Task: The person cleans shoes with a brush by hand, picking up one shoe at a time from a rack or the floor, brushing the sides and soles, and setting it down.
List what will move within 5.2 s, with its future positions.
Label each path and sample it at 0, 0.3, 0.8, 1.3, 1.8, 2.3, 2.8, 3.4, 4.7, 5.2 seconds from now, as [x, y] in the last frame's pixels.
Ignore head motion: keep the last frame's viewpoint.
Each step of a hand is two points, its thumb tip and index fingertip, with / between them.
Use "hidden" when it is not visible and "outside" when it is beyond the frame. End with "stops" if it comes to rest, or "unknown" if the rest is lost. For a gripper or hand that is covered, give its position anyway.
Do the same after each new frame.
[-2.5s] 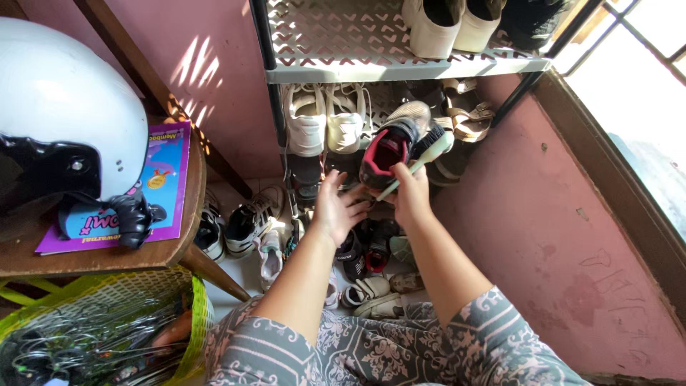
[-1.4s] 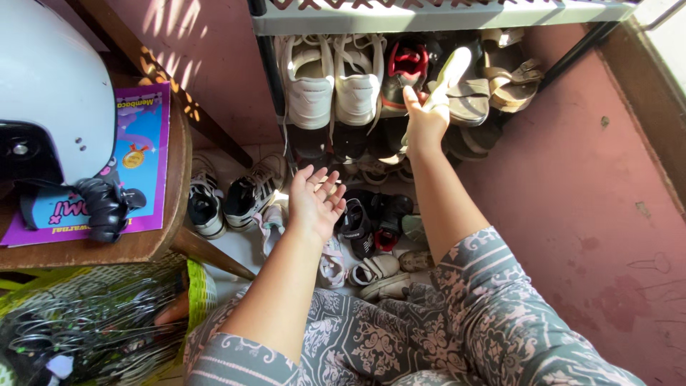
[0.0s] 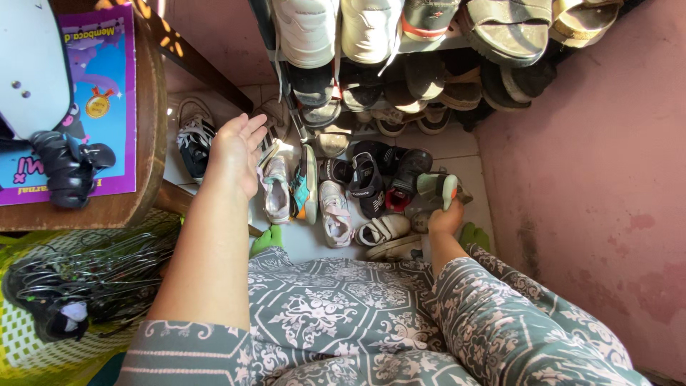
pale green shoe brush: [449, 193] [430, 186] [413, 190] [407, 164] [532, 117] [573, 102] [432, 112] [365, 169] [372, 147] [397, 116]
teal and orange sneaker: [431, 193] [431, 193] [442, 190] [424, 147] [413, 119] [453, 137] [383, 142] [395, 128] [393, 140] [380, 150]
left hand: [243, 117]/[261, 116] [246, 114]/[265, 114] [258, 110]/[275, 111] [313, 127]/[314, 127] [320, 108]/[357, 121] [397, 171]/[373, 102] [364, 165]/[324, 112] [376, 151]/[299, 79] [368, 149]/[288, 74] [363, 151]/[298, 79]
right hand: [441, 208]/[449, 195] [429, 204]/[446, 178] [430, 200]/[431, 180] [415, 174]/[424, 153] [495, 119]/[492, 86] [529, 97]/[546, 52] [426, 131]/[467, 81] [380, 193]/[392, 141] [389, 167]/[408, 115] [396, 159]/[412, 110]

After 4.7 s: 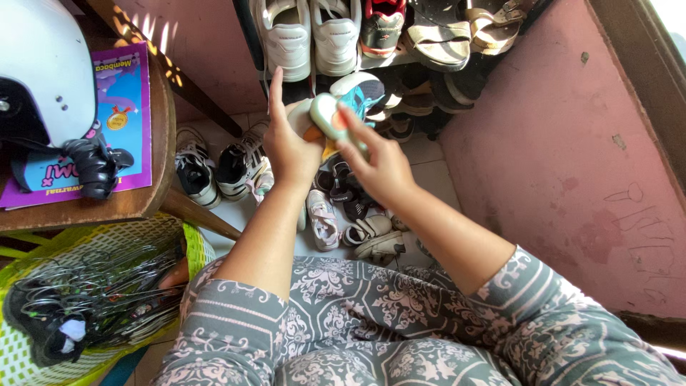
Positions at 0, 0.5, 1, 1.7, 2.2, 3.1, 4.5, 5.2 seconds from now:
pale green shoe brush: [337, 123] [353, 104] [383, 90] [374, 95] [405, 91] [401, 77] [359, 117] [350, 123]
teal and orange sneaker: [345, 104] [338, 112] [346, 115] [343, 114] [353, 128] [337, 107] [342, 139] [336, 127]
left hand: [334, 124]/[276, 69] [331, 127]/[282, 72] [334, 130]/[286, 74] [326, 132]/[277, 77] [320, 136]/[313, 112] [302, 131]/[297, 113] [336, 135]/[316, 79] [339, 135]/[306, 70]
right hand: [350, 136]/[358, 99] [356, 134]/[363, 100] [382, 107]/[391, 74] [375, 112]/[389, 76] [394, 107]/[406, 66] [402, 106]/[400, 83] [356, 133]/[357, 100] [360, 138]/[369, 107]

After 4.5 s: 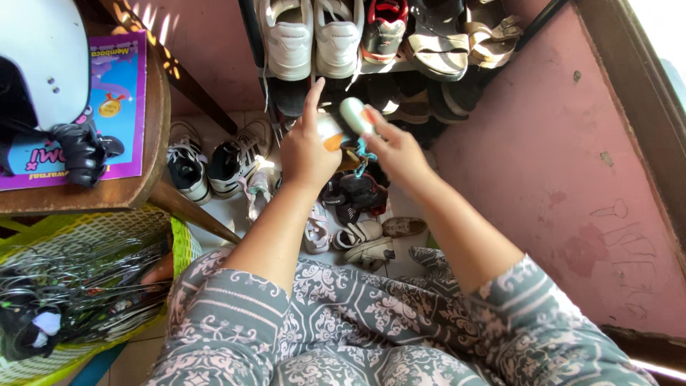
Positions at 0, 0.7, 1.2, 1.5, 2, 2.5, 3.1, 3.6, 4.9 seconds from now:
pale green shoe brush: [361, 120] [351, 126] [350, 133] [376, 120] [356, 135] [359, 126] [406, 95] [406, 100] [386, 115]
teal and orange sneaker: [343, 142] [338, 129] [343, 126] [344, 135] [343, 123] [337, 125] [352, 123] [356, 128] [350, 136]
left hand: [337, 137]/[321, 81] [340, 138]/[312, 71] [335, 131]/[307, 68] [332, 135]/[309, 68] [333, 133]/[302, 66] [328, 129]/[290, 65] [331, 128]/[288, 62] [336, 132]/[298, 67] [343, 134]/[303, 65]
right hand: [357, 136]/[360, 104] [361, 141]/[371, 111] [360, 150]/[367, 117] [374, 129]/[385, 103] [360, 168]/[374, 126] [369, 150]/[375, 129] [402, 120]/[413, 101] [401, 125]/[409, 110] [387, 143]/[399, 125]

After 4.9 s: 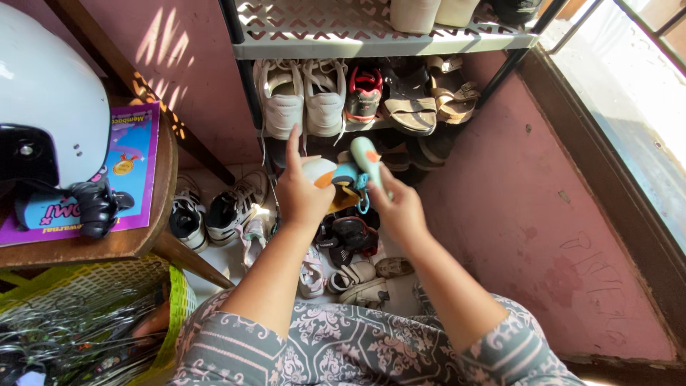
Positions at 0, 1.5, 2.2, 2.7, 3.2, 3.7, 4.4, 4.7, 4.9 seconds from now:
pale green shoe brush: [369, 161] [381, 148] [398, 150] [343, 183] [330, 197] [349, 175] [376, 156] [395, 147] [368, 172]
teal and orange sneaker: [338, 181] [334, 161] [350, 170] [351, 148] [337, 153] [335, 154] [342, 166] [347, 171] [337, 173]
left hand: [331, 179]/[294, 123] [308, 178]/[307, 169] [317, 169]/[331, 174] [324, 158]/[332, 166] [311, 155]/[319, 165] [305, 156]/[314, 166] [317, 167]/[319, 175] [322, 172]/[323, 180] [316, 169]/[318, 178]
right hand: [372, 185]/[381, 168] [396, 168]/[395, 162] [391, 174]/[408, 147] [353, 207]/[362, 179] [347, 230]/[350, 199] [364, 215]/[370, 190] [381, 181]/[396, 159] [391, 171]/[401, 155] [366, 193]/[378, 171]

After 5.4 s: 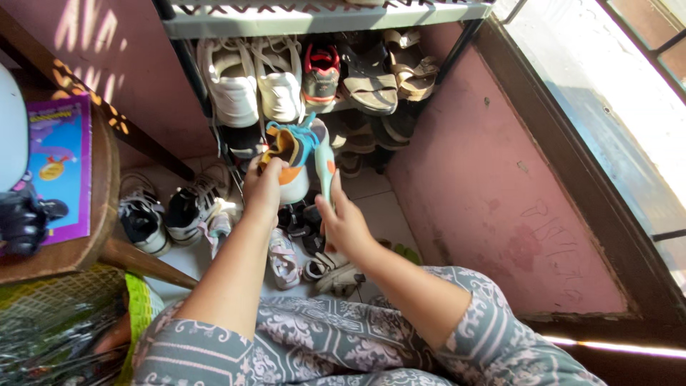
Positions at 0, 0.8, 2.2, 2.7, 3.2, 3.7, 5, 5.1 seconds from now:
pale green shoe brush: [326, 172] [345, 164] [360, 140] [373, 133] [385, 133] [380, 133] [385, 134] [361, 148]
teal and orange sneaker: [294, 157] [310, 160] [317, 154] [333, 160] [336, 162] [336, 168] [335, 160] [320, 153]
left hand: [282, 160]/[279, 155] [305, 169]/[293, 154] [307, 167]/[295, 151] [317, 174]/[303, 151] [319, 178]/[308, 151] [321, 179]/[314, 155] [316, 183]/[309, 147] [306, 174]/[298, 140]
right hand: [318, 206]/[336, 173] [334, 192]/[344, 165] [349, 162]/[346, 156] [363, 150]/[361, 147] [373, 149]/[384, 135] [371, 140]/[365, 136] [378, 145]/[371, 153] [350, 171]/[355, 150]

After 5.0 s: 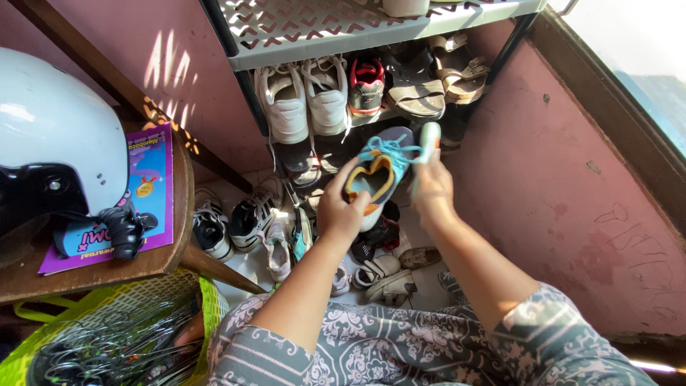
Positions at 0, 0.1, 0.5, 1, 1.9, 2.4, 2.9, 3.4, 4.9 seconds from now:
pale green shoe brush: [428, 145] [403, 160] [412, 154] [401, 160] [437, 143] [387, 168] [410, 143] [427, 135] [384, 160]
teal and orange sneaker: [378, 172] [364, 165] [367, 165] [367, 168] [385, 175] [366, 170] [379, 169] [389, 176] [370, 189]
left hand: [361, 194]/[354, 160] [351, 186]/[343, 154] [354, 188]/[345, 154] [351, 186]/[345, 153] [363, 204]/[366, 164] [367, 201]/[355, 158] [373, 206]/[366, 160] [378, 211]/[373, 169] [361, 216]/[358, 179]
right hand: [420, 156]/[413, 163] [393, 182]/[398, 161] [402, 174]/[402, 164] [393, 183]/[393, 166] [424, 161]/[428, 149] [382, 196]/[393, 172] [408, 165]/[402, 166] [421, 154]/[414, 159] [392, 182]/[389, 174]

